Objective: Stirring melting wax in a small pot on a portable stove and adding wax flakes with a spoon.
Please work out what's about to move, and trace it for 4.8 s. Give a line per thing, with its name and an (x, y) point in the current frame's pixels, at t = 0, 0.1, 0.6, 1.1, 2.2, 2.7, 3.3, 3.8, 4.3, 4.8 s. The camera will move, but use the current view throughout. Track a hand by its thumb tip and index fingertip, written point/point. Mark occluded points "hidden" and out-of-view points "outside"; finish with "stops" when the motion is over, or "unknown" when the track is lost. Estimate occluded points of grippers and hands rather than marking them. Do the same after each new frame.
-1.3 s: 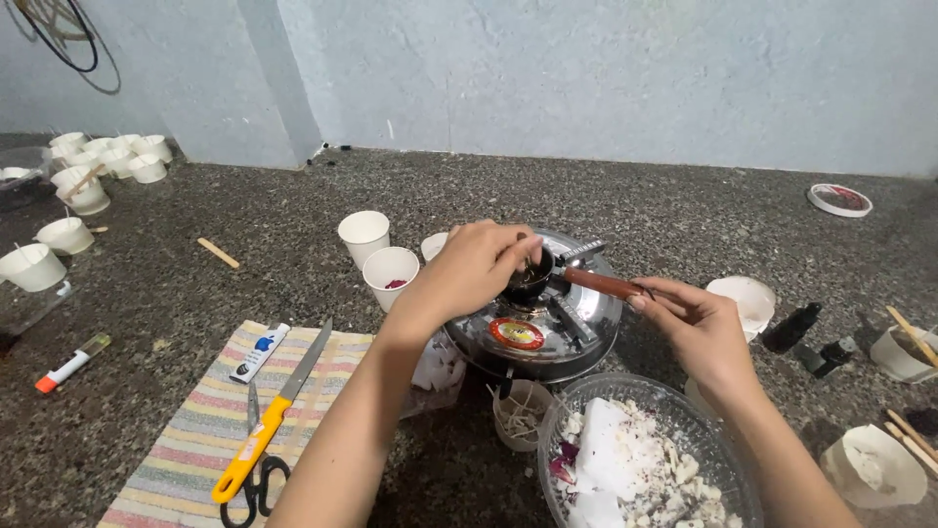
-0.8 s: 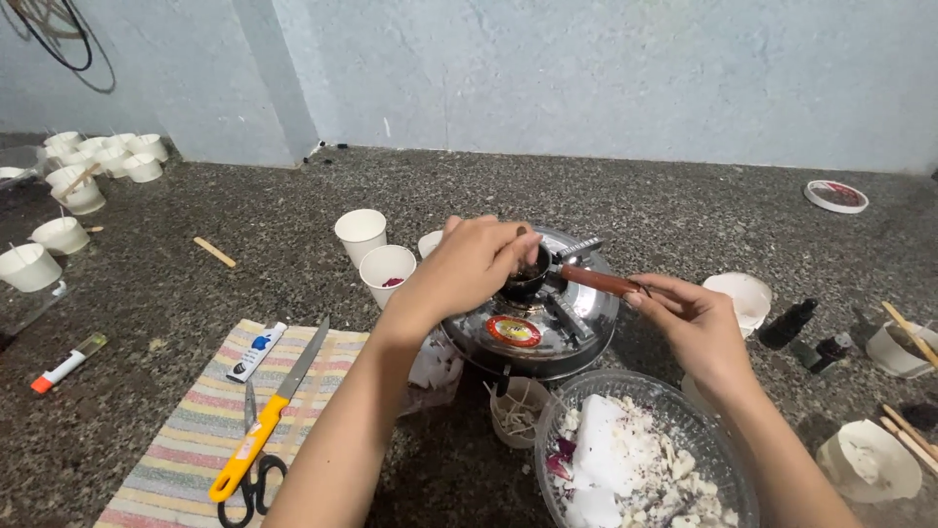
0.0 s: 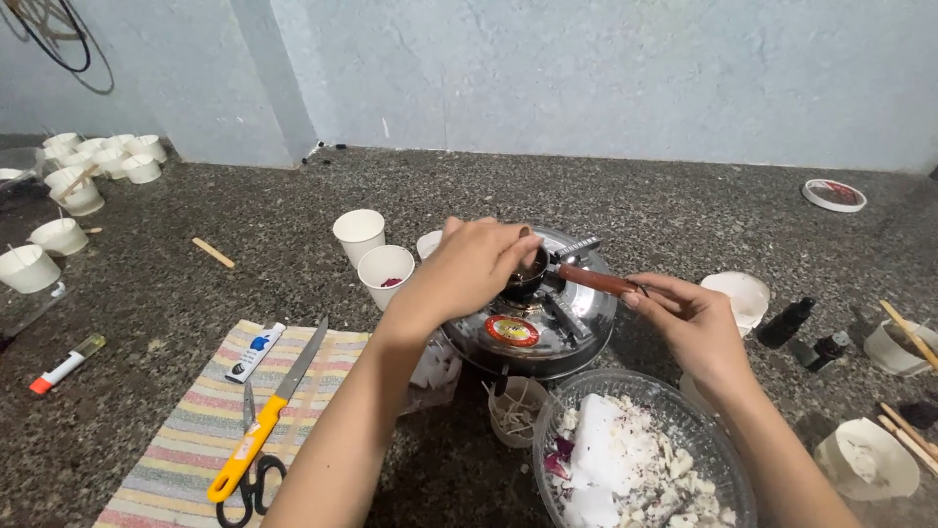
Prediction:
thin stirring stick: (522, 242) (520, 242) (519, 246) (513, 240) (514, 246) (518, 244) (504, 246) (503, 237) (513, 240) (511, 237)
left hand: (534, 239)/(526, 273) (529, 238)/(517, 269) (528, 240)/(524, 272) (526, 239)/(520, 272) (524, 238)/(521, 272) (532, 245)/(526, 279) (517, 227)/(509, 263) (518, 226)/(514, 263) (526, 233)/(519, 269) (523, 234)/(522, 274)

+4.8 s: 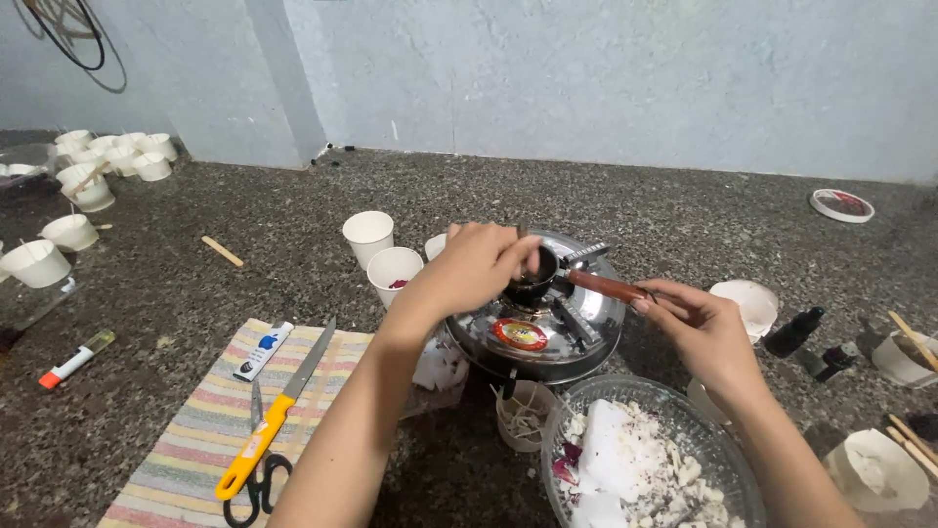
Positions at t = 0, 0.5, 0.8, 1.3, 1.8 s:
left hand: (534, 238)/(531, 278) (528, 234)/(521, 270) (534, 240)/(529, 276) (529, 238)/(528, 272) (526, 245)/(532, 254)

